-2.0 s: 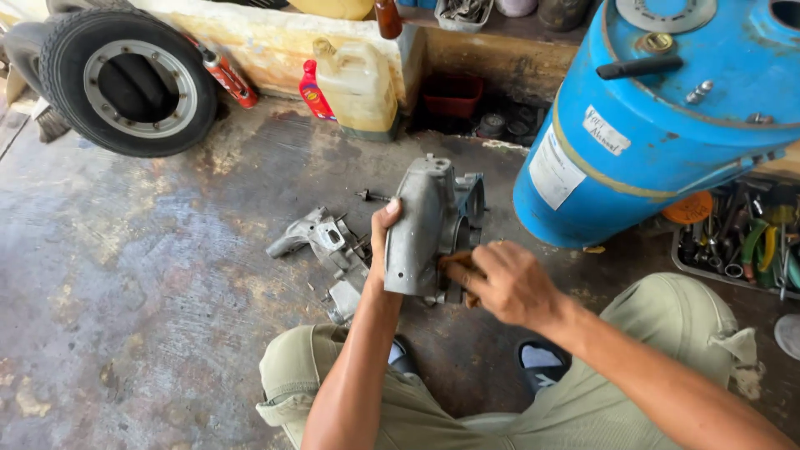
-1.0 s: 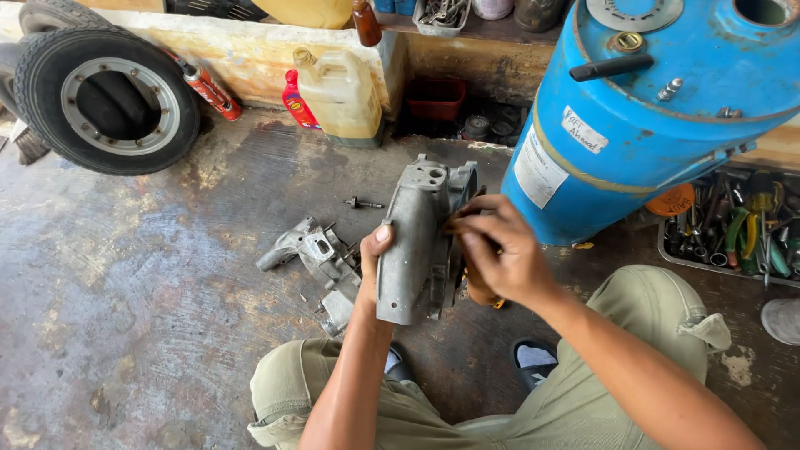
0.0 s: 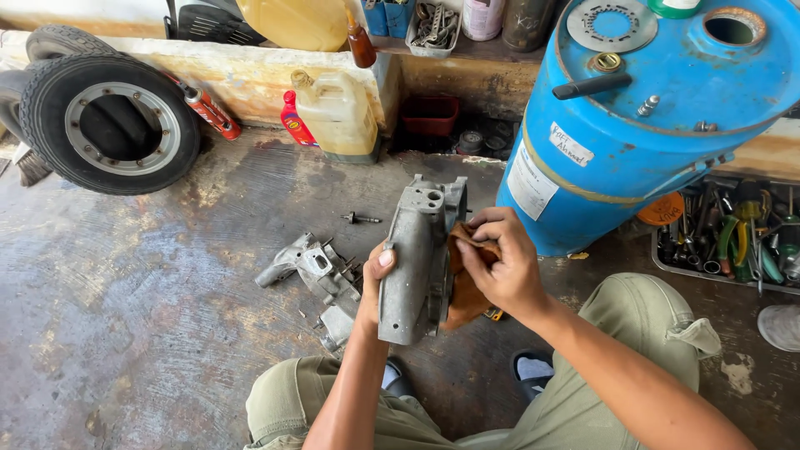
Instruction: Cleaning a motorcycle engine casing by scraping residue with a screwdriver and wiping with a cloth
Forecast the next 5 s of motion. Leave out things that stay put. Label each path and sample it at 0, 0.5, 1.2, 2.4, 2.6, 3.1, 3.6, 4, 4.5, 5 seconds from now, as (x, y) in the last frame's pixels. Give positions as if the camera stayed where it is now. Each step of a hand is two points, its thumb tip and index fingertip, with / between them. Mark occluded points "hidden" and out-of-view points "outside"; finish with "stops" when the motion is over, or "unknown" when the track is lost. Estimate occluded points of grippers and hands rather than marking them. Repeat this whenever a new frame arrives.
grey metal engine casing: (419, 257) (430, 259) (421, 254) (450, 252) (446, 260) (457, 254) (436, 262) (429, 272) (448, 278) (440, 252)
brown cloth: (466, 285) (463, 255) (468, 254) (520, 248) (489, 302) (515, 273) (508, 279) (478, 279) (488, 303) (484, 290)
left hand: (394, 258)/(422, 242) (431, 270)/(443, 241) (418, 238)/(418, 213) (466, 287)/(448, 272) (465, 291)/(449, 270) (467, 319)/(461, 262) (423, 304)/(431, 245) (404, 311)/(435, 261) (438, 336)/(443, 277) (430, 308)/(429, 286)
right hand: (459, 241)/(476, 239) (463, 250)/(460, 246) (473, 240)/(456, 241) (475, 272)/(438, 261) (479, 250)/(452, 243) (530, 218)/(515, 215) (498, 216)/(496, 210) (465, 259)/(454, 233) (470, 220)/(460, 224) (469, 218)/(466, 220)

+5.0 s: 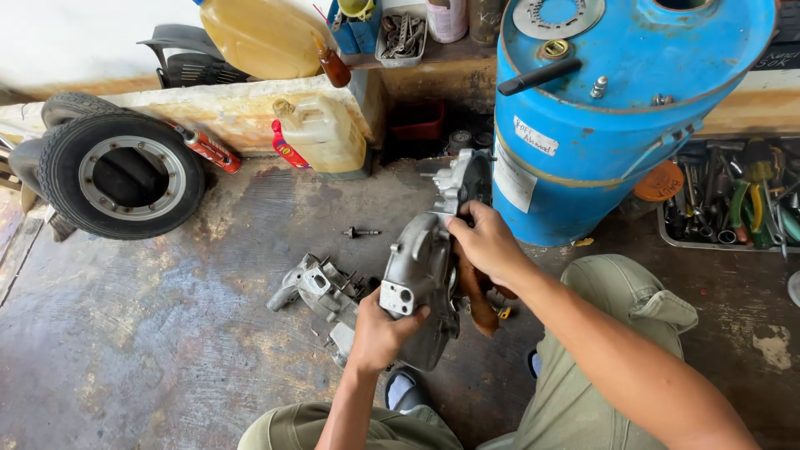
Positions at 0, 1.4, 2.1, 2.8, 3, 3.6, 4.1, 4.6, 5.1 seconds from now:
grey metal engine casing: (426, 260) (442, 247) (425, 263) (432, 233) (433, 233) (419, 244) (420, 247) stops
brown cloth: (476, 291) (468, 258) (422, 218) (417, 268) (442, 282) (460, 247) (462, 288) (455, 234) (451, 236)
left hand: (422, 316)/(420, 295) (439, 332)/(419, 270) (437, 318)/(430, 297) (438, 315)/(433, 303) (434, 317)/(433, 302) (428, 306)/(419, 291) (432, 311)/(423, 284) (432, 311)/(424, 306) (434, 310)/(428, 302)
right hand: (450, 222)/(448, 224) (468, 204)/(467, 199) (431, 238)/(418, 230) (430, 281)/(410, 284) (443, 284)/(432, 290) (467, 229)/(458, 220) (454, 255)/(441, 239) (447, 238)/(438, 212) (442, 242)/(448, 215)

